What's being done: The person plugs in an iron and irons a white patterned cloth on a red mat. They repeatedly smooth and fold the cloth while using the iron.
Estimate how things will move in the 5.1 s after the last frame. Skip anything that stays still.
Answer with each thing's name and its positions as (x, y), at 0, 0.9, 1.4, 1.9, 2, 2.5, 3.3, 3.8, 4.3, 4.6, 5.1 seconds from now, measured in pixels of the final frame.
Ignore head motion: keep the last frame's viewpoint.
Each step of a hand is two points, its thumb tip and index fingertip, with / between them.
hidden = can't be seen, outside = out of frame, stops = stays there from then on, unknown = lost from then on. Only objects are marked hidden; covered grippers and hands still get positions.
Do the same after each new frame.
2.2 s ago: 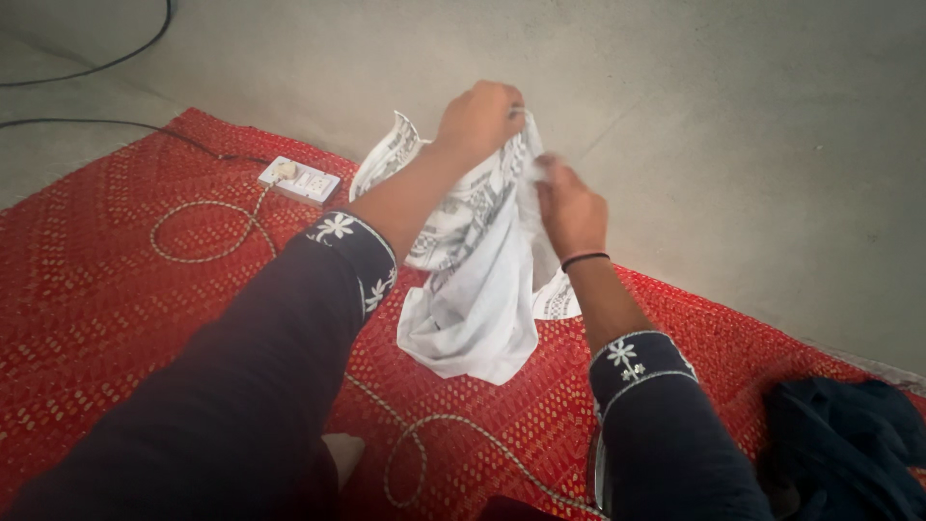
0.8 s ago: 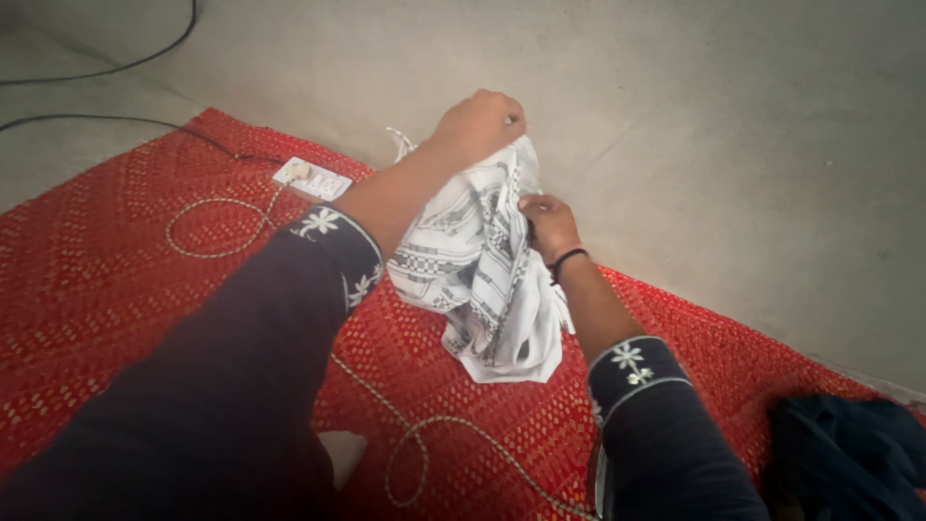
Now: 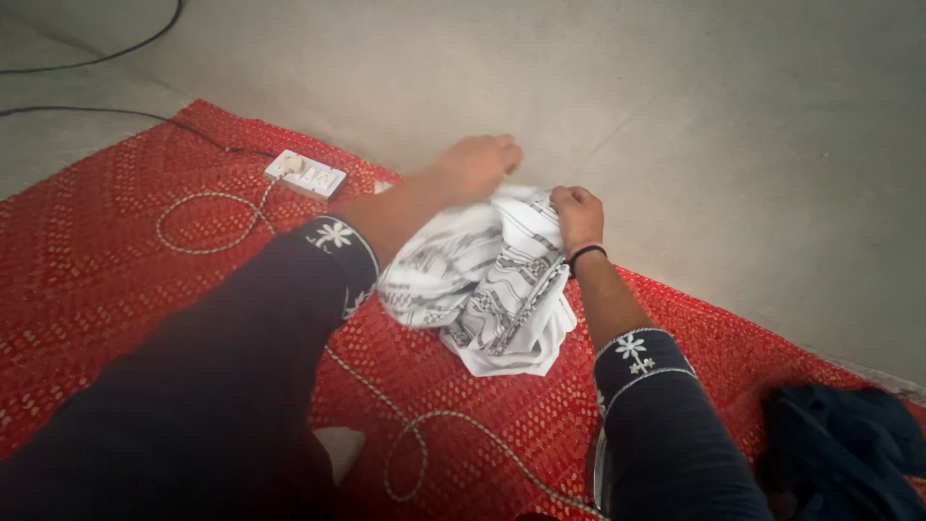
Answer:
white patterned cloth: (485, 275) (490, 297) (489, 301) (489, 308) (489, 310) (486, 307) (488, 299) (487, 297) (487, 294) (486, 293) (487, 279)
left hand: (501, 177)/(507, 174) (523, 232)/(523, 216) (530, 235)/(513, 242) (511, 263)/(516, 258) (525, 264)/(516, 263) (514, 247)/(517, 238) (519, 218)/(515, 200) (518, 215)/(525, 208) (525, 200)/(531, 190) (521, 197)/(521, 190) (511, 157)/(522, 150)
right hand: (558, 193)/(553, 201) (544, 208)/(540, 211) (546, 213)/(538, 215) (548, 221)/(551, 224) (549, 220)/(551, 226) (548, 220)/(547, 226) (521, 224)/(527, 211) (522, 219)/(536, 213) (536, 204)/(539, 201) (530, 204)/(536, 197) (528, 199)/(527, 191)

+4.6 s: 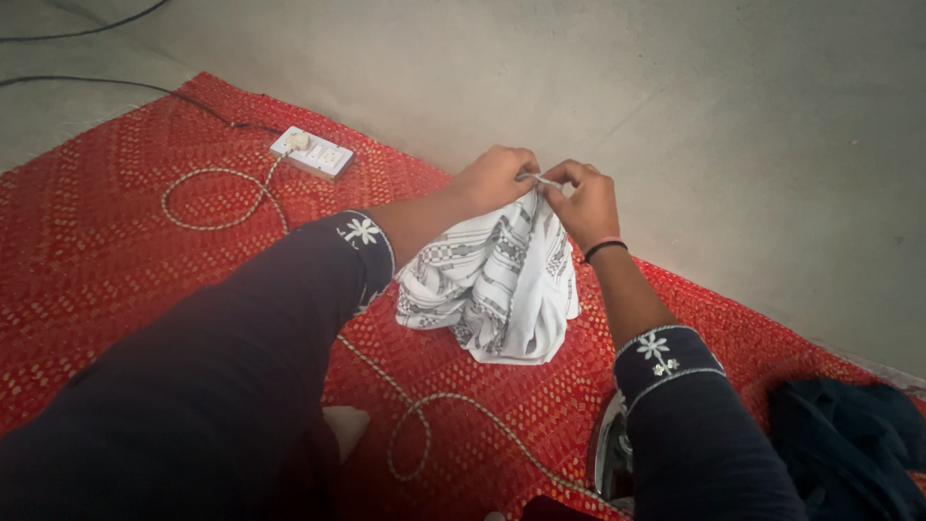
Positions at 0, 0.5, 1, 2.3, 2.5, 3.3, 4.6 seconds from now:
white patterned cloth: (495, 278) (496, 263) (492, 254) (483, 266) (481, 267) (481, 272) (501, 251)
left hand: (533, 179)/(533, 172) (524, 137)/(536, 129) (514, 122)/(521, 115) (517, 171)/(521, 179) (517, 180)/(521, 183) (526, 197)/(524, 187) (524, 136)/(534, 131)
right hand: (543, 186)/(549, 179) (541, 181)/(540, 173) (535, 191)/(542, 182) (530, 199)/(534, 188) (524, 199)/(527, 189) (531, 194)/(536, 189) (590, 190)/(581, 172)

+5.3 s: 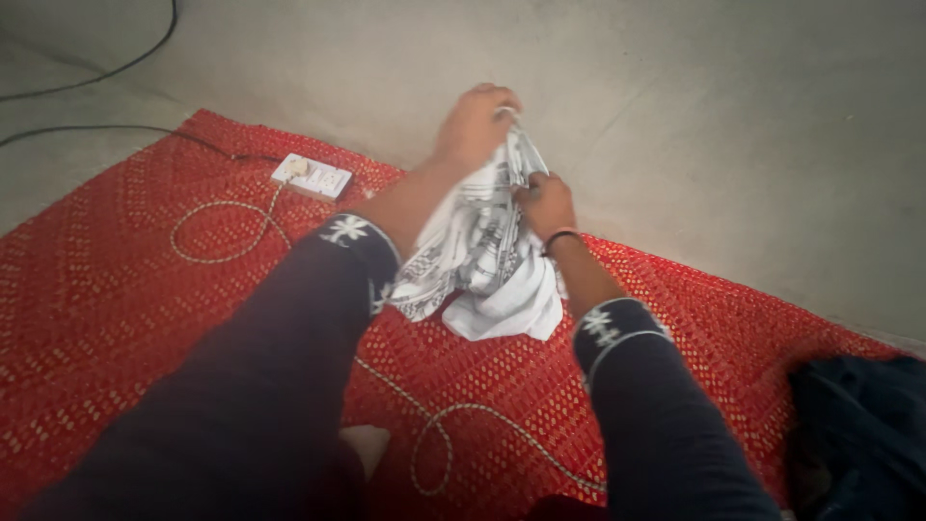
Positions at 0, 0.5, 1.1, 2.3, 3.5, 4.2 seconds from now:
white patterned cloth: (485, 246) (476, 272) (472, 264) (473, 268) (474, 264) (476, 273)
left hand: (503, 118)/(511, 112) (481, 211)/(484, 215) (511, 177)/(509, 188) (508, 187)/(515, 194) (514, 181)/(511, 183) (521, 197)/(525, 185)
right hand: (515, 188)/(527, 189) (511, 197)/(510, 208) (525, 188)/(528, 187) (521, 194)/(526, 188) (533, 190)/(539, 183) (536, 195)/(539, 190)

